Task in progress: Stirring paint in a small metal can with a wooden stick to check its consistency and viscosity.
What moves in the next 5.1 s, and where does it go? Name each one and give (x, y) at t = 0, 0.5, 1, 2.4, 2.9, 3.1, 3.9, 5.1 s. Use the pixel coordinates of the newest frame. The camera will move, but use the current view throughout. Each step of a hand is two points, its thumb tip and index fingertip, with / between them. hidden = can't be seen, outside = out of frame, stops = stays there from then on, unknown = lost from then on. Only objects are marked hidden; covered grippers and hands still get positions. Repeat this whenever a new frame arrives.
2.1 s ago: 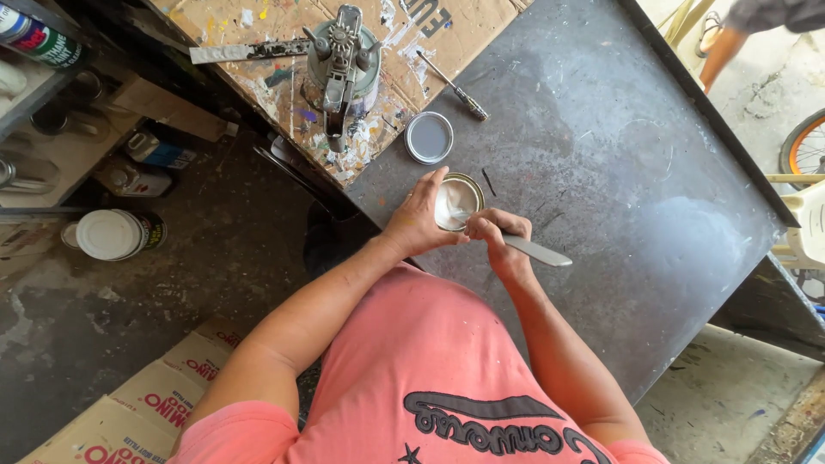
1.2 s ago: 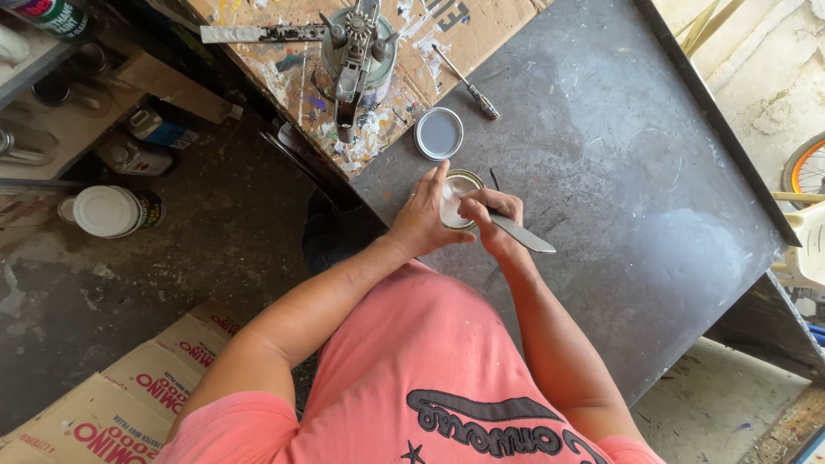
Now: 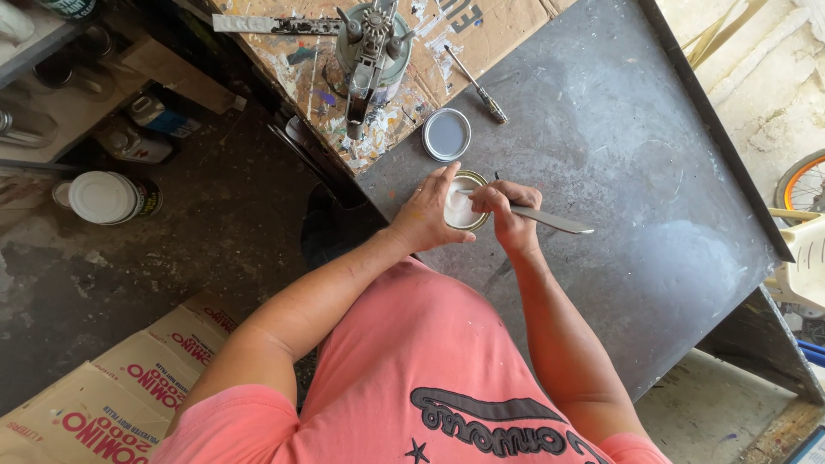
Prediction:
flat metal stirring knife: (523, 211) (526, 246) (532, 231) (513, 249) (531, 240) (519, 218) (520, 237) (518, 214)
right hand: (486, 185)/(483, 214) (489, 218)/(486, 245) (496, 204)/(492, 233) (477, 217)/(473, 241) (495, 212)/(492, 241) (477, 194)/(475, 222) (480, 212)/(481, 238) (477, 190)/(476, 218)

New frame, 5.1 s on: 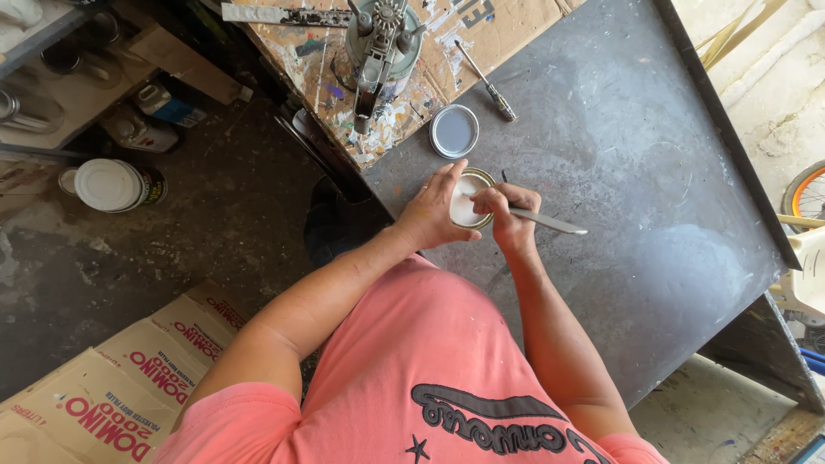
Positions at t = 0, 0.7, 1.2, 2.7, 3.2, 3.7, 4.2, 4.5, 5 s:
flat metal stirring knife: (526, 214) (555, 235) (530, 203) (531, 199) (535, 233) (531, 219) (526, 213) (532, 246) (528, 225)
right hand: (485, 189)/(484, 217) (521, 205)/(516, 235) (493, 176)/(485, 202) (492, 170)/(487, 198) (501, 202)/(495, 229) (496, 187)/(480, 203) (483, 190)/(478, 213) (492, 214)/(485, 235) (491, 194)/(480, 212)

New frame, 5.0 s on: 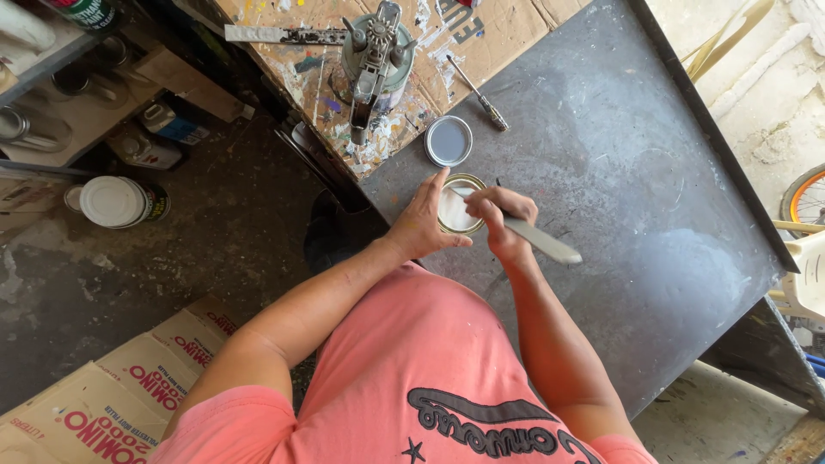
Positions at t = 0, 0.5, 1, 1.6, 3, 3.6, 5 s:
flat metal stirring knife: (518, 227) (508, 213) (501, 243) (495, 217) (502, 209) (507, 234) (497, 219)
left hand: (471, 245)/(446, 167) (471, 243)/(448, 168) (465, 235)/(458, 161) (459, 222)/(446, 158) (465, 240)/(452, 163) stops
right hand: (481, 197)/(472, 215) (470, 190)/(465, 210) (465, 228)/(474, 241) (465, 199)/(471, 217) (462, 185)/(460, 202) (471, 207)/(470, 228) (453, 200)/(455, 222)

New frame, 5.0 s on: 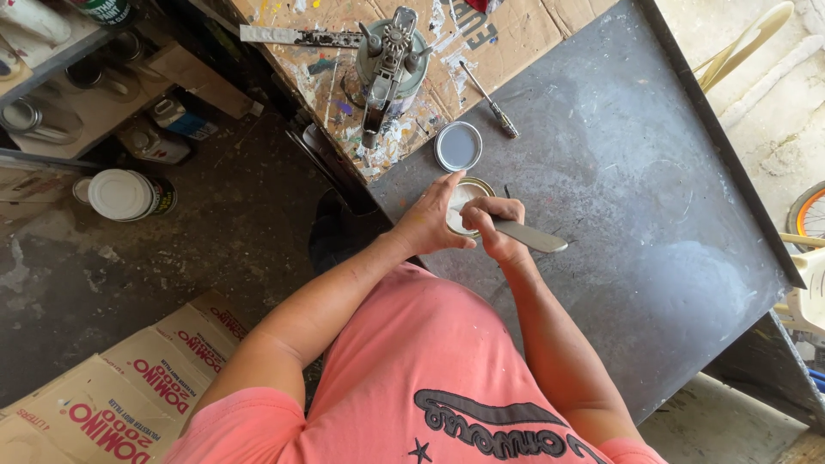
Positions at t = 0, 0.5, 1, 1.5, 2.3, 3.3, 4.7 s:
flat metal stirring knife: (511, 228) (515, 252) (525, 247) (520, 203) (511, 255) (494, 220) (518, 198)
right hand: (467, 207)/(468, 230) (477, 227)/(483, 253) (488, 221)/(487, 245) (479, 176)/(474, 204) (477, 225)/(472, 245) (463, 201)/(463, 220) (496, 179)/(494, 204)

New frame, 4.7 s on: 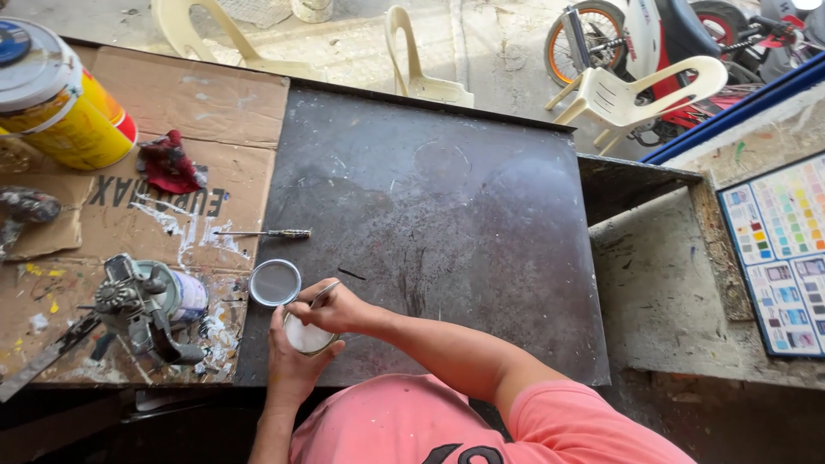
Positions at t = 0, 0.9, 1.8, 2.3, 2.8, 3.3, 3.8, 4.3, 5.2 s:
flat metal stirring knife: (318, 300) (308, 332) (354, 328) (311, 301) (335, 314) (330, 319) (313, 295) (353, 284) (304, 299)
right hand: (288, 307)/(306, 322) (272, 334)/(307, 328) (302, 336)/(314, 352) (269, 321)/(288, 337) (290, 334)/(310, 349) (281, 335)/(301, 349) (272, 310)/(293, 328) (323, 275)/(329, 303) (261, 315)/(283, 333)

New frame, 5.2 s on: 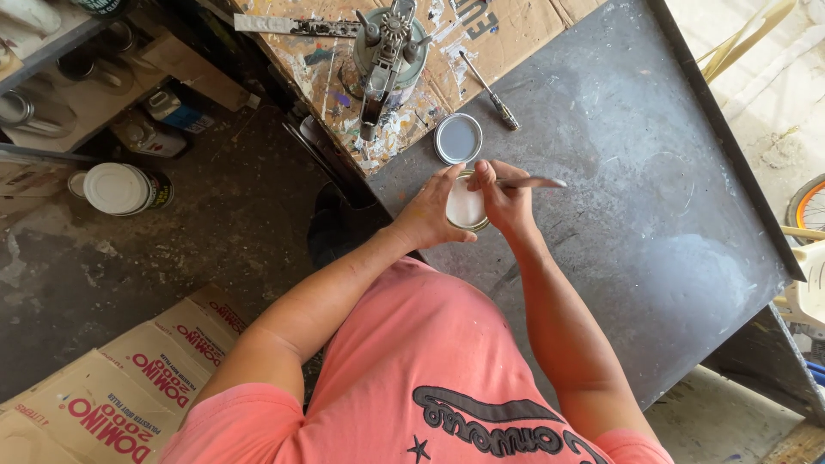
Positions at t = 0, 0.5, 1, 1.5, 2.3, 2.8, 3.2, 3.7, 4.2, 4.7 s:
flat metal stirring knife: (516, 183) (541, 210) (525, 228) (528, 180) (540, 238) (527, 198) (533, 240) (515, 209) (520, 218) (535, 236)
right hand: (476, 160)/(469, 189) (540, 188)/(520, 205) (485, 208)/(479, 224) (508, 153)/(495, 184) (508, 207)/(497, 230) (487, 177)/(487, 210) (498, 212)/(498, 243) (479, 181)/(473, 206) (480, 199)/(484, 227) (500, 211)/(499, 238)

